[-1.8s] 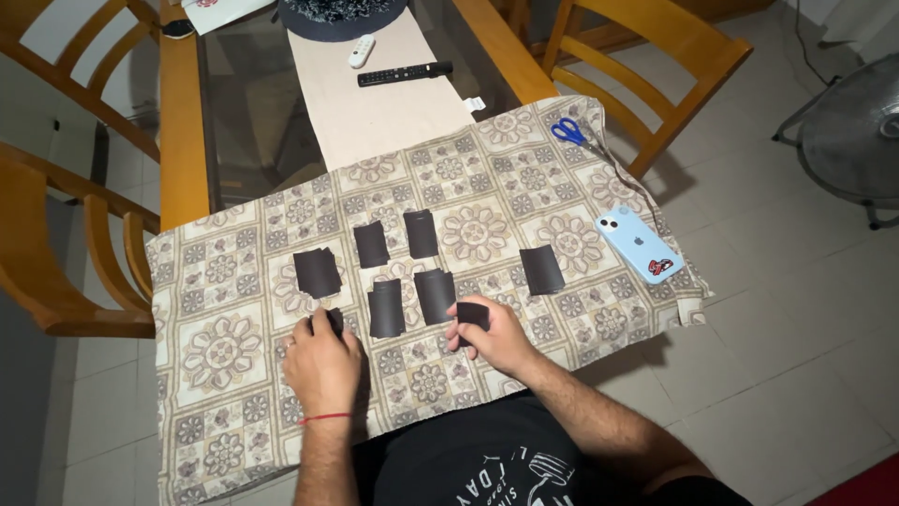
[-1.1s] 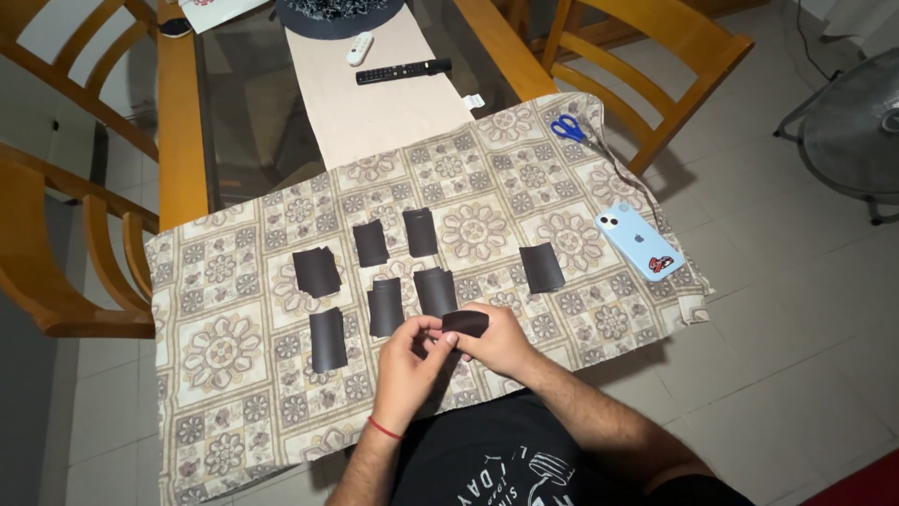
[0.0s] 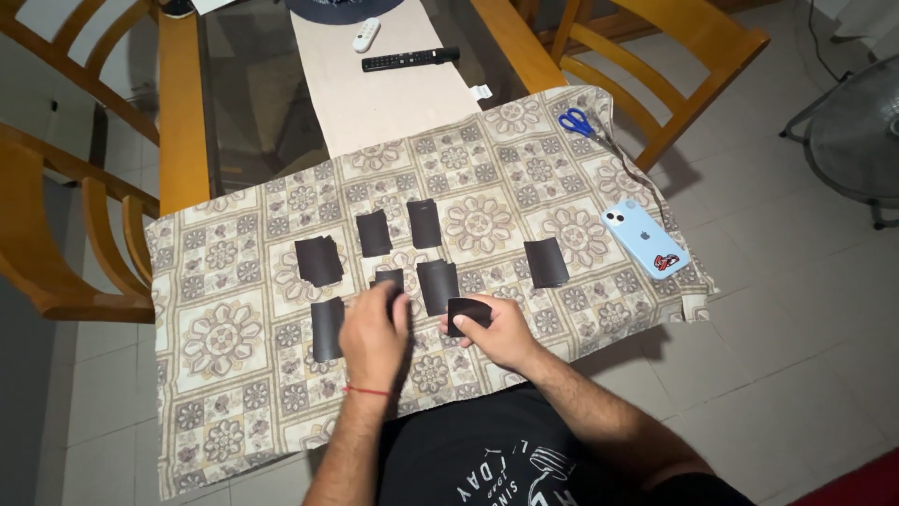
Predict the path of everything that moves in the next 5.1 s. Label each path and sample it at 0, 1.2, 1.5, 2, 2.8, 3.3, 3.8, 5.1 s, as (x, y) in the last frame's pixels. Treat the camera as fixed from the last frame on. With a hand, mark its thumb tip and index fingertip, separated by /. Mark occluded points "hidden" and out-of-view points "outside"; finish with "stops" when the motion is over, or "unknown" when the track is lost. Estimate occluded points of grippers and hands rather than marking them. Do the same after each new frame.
small bunch of black cards: (469, 313) (488, 308) (488, 310) (492, 310) (482, 309) (473, 307) (467, 306) (452, 289)
stack of black cards: (546, 263) (546, 263) (546, 263) (546, 263) (546, 263) (546, 263) (546, 263) (513, 264)
stack of black cards: (438, 287) (438, 287) (438, 287) (452, 282) stops
black card: hidden hidden hidden hidden (444, 299) (316, 256) hidden hidden
left hand: (407, 296)/(394, 283) (412, 293)/(381, 269) (405, 297)/(374, 271) (451, 295)/(440, 279) (432, 294)/(426, 295) (310, 244)/(299, 239) (419, 294)/(419, 278) (479, 313)/(457, 256)
right hand: (452, 320)/(446, 306) (474, 296)/(466, 304) (475, 298)/(467, 305) (485, 301)/(472, 301) (454, 314)/(460, 313) (461, 308)/(451, 298) (451, 313)/(450, 305) (503, 272)/(509, 258)

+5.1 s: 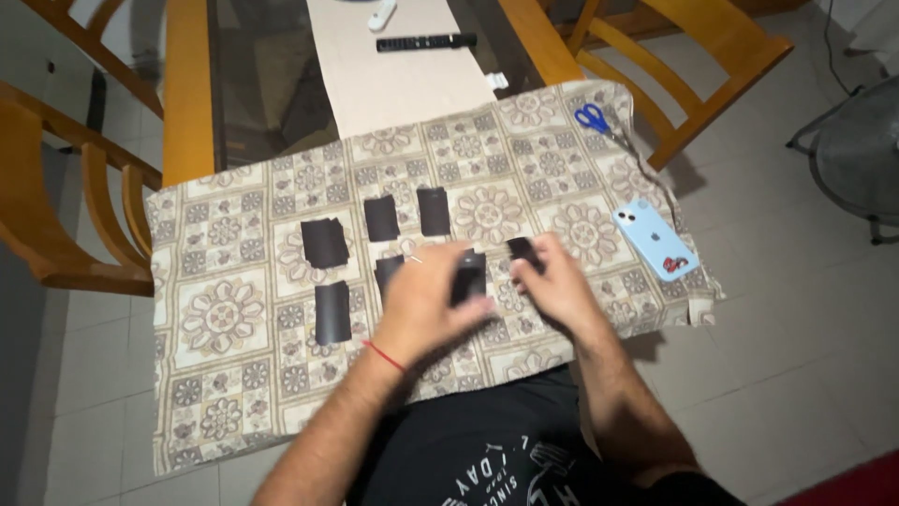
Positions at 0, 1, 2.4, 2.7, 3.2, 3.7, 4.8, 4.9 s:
stack of black cards: (527, 256) (483, 311) (496, 299) (493, 298) (480, 303) stops
black card: hidden hidden hidden hidden hidden (351, 289) (335, 311) (335, 311)
left hand: (491, 304)/(472, 245) (472, 324)/(462, 314) (431, 230)/(419, 234) (428, 216)/(413, 206) (469, 309)/(457, 301) (345, 293)/(336, 286) (426, 301)/(421, 301) (406, 293)/(401, 290)
right hand: (516, 264)/(522, 251) (462, 326)/(464, 319) (484, 306)/(472, 296) (478, 309)/(467, 296) (460, 316)/(463, 307) (471, 313)/(456, 298) (455, 319)/(457, 311) (460, 312)/(458, 307)

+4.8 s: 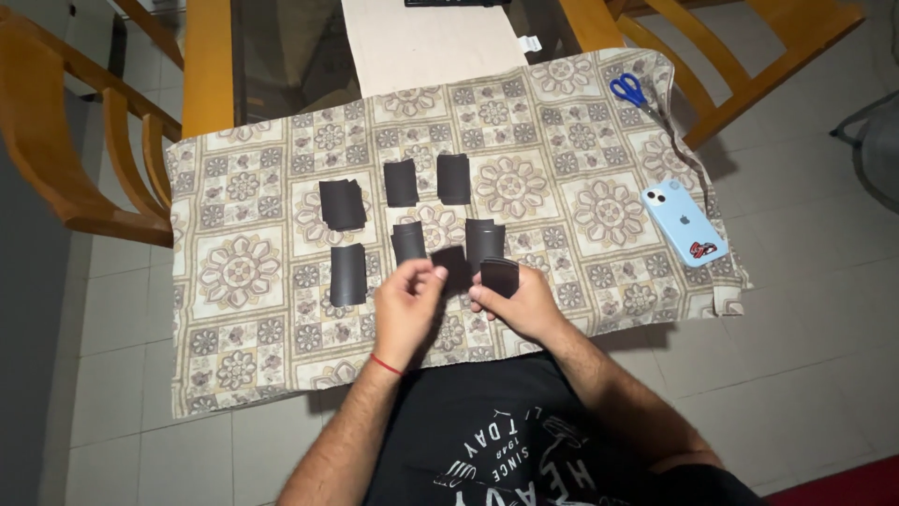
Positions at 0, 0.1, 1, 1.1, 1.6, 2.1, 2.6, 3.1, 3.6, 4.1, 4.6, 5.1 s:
stack of black cards: (499, 277) (502, 275) (505, 272) (520, 271) (530, 271) (511, 275) stops
black card: (449, 268) (435, 260) (411, 255) hidden hidden hidden hidden hidden hidden hidden hidden hidden
black card: hidden hidden hidden hidden hidden hidden (404, 232) (341, 203) hidden hidden hidden hidden
black card: hidden hidden hidden hidden hidden hidden hidden hidden hidden (475, 254) (399, 183) (403, 187)
left hand: (441, 272)/(436, 271) (422, 262)/(417, 259) (481, 273)/(478, 269) (471, 258)/(467, 256) (481, 247)/(471, 232) (481, 257)/(481, 258) (393, 226)/(390, 223) (336, 201)/(326, 196) (368, 211)/(368, 204) (462, 237)/(460, 235) (400, 173)/(385, 161) (496, 246)/(488, 247)
right hand: (470, 291)/(472, 284) (475, 285)/(474, 280) (479, 286)/(483, 278) (489, 278)/(490, 282) (517, 274)/(503, 269) (491, 278)/(489, 278) (492, 278)/(486, 284) (490, 283)/(479, 271) (484, 287)/(486, 281) (479, 285)/(486, 281) (500, 281)/(487, 276) (486, 277)/(487, 284)

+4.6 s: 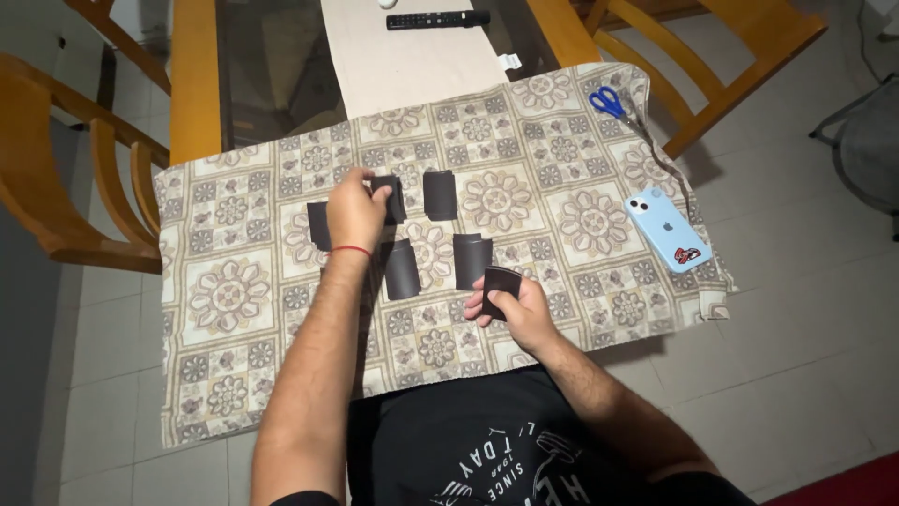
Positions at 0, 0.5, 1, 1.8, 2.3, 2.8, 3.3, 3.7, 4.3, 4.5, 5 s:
black card: hidden hidden (475, 250) (442, 198) (438, 201) hidden hidden hidden hidden hidden hidden
black card: hidden hidden hidden hidden (465, 283) (341, 286) (336, 297) hidden hidden hidden hidden
black card: hidden hidden hidden hidden hidden hidden hidden (423, 270) (398, 265) (398, 265) hidden
left hand: (386, 189)/(371, 178) (481, 257)/(474, 258) (467, 242)/(459, 244) (451, 207)/(435, 188) (458, 281)/(454, 280) (332, 282)/(321, 271) (448, 300)/(435, 284) (414, 272)/(406, 266) (440, 273)/(435, 262) (485, 284)/(479, 277) (468, 258)/(461, 238)
right hand: (487, 291)/(475, 287) (473, 287)/(475, 295) (483, 276)/(480, 288) (479, 289)/(473, 280) (468, 289)/(469, 287) (479, 287)/(469, 279) (467, 302)/(468, 295) (480, 289)/(471, 282) (471, 294)/(467, 282) (471, 292)/(472, 288) (499, 276)/(481, 279)

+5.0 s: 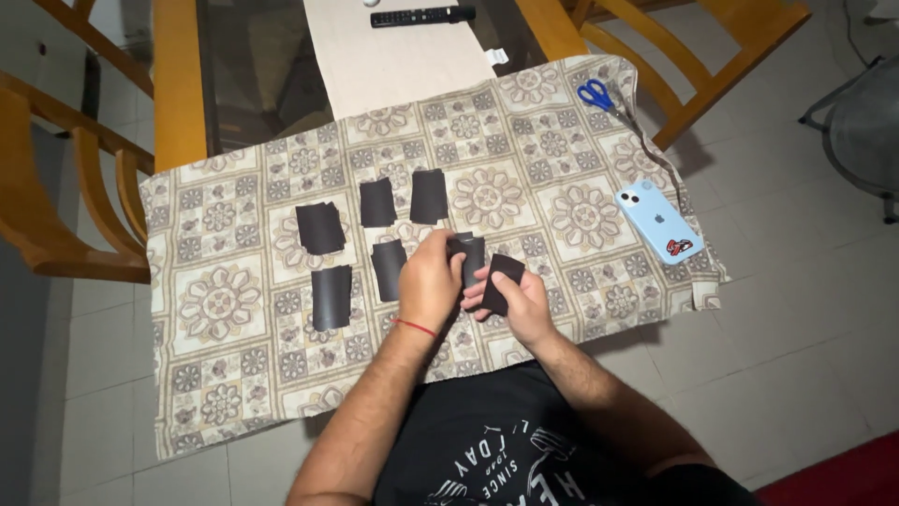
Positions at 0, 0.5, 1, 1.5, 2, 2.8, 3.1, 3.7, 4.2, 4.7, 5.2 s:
stack of black cards: (503, 281) (485, 287) hidden hidden hidden hidden hidden hidden hidden hidden hidden
stack of black cards: (320, 228) (320, 228) (320, 228) (319, 228) (331, 209) hidden hidden (425, 201) (442, 211) (456, 206) (455, 207)
small bunch of black cards: hidden hidden hidden hidden hidden hidden hidden hidden (407, 214) (373, 212) (397, 220)
left hand: (461, 255)/(454, 235) (483, 283)/(480, 277) (316, 205)/(309, 199) (326, 220)/(295, 209) (334, 209)/(309, 183) (483, 317)/(492, 276) (479, 307)/(484, 268) (422, 219)/(404, 197) (417, 220)/(411, 223) (373, 208)/(373, 212) (418, 222)/(410, 219)
right hand: (494, 273)/(476, 276) (473, 283)/(466, 293) (467, 297)/(460, 296) (463, 299)/(458, 298) (466, 301)/(459, 299) (461, 296)/(448, 271) (458, 318)/(442, 279) (407, 221)/(415, 209) (430, 227)/(429, 224) (437, 215)/(431, 206) (431, 219)/(439, 208)

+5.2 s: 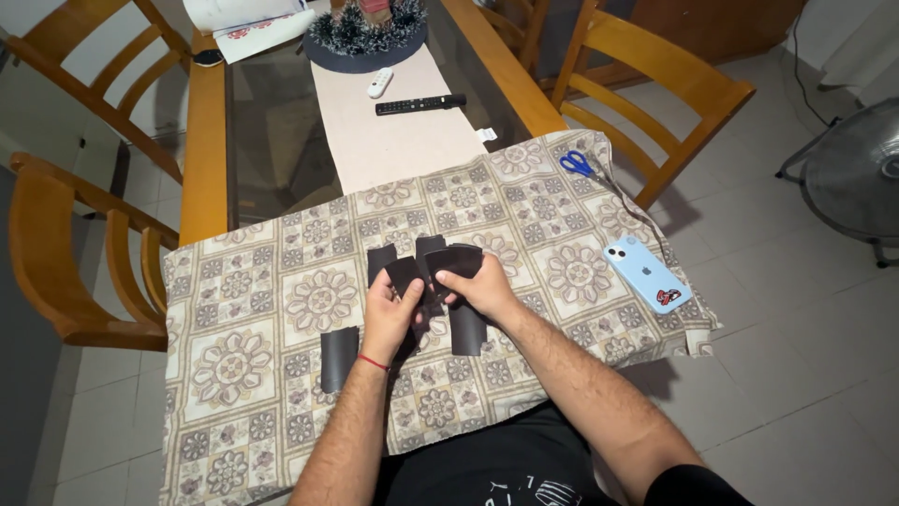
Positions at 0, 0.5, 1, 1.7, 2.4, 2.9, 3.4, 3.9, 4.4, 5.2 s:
stack of black cards: (455, 263) (452, 272) (461, 265) (463, 257) (448, 277) (473, 254) (465, 254) (452, 276) (481, 252) (456, 272)
small bunch of black cards: (403, 277) (410, 278) (377, 274) (389, 270) (408, 279) (373, 272) (387, 272) (413, 281) (369, 269) (420, 279)
left hand: (422, 278)/(414, 276) (423, 279)/(422, 278) (381, 266)/(382, 268) (400, 272)/(397, 273) (416, 276)/(420, 275) (375, 267)/(377, 265) (393, 270)/(393, 266) (419, 282)/(423, 273) (367, 268)/(357, 260) (425, 283)/(418, 261)
right hand: (434, 274)/(441, 265) (428, 287)/(442, 280) (450, 267)/(438, 270) (447, 256)/(441, 261) (428, 288)/(438, 276) (464, 253)/(451, 252) (444, 257)/(445, 258) (428, 289)/(438, 276) (470, 246)/(459, 247) (432, 281)/(441, 274)

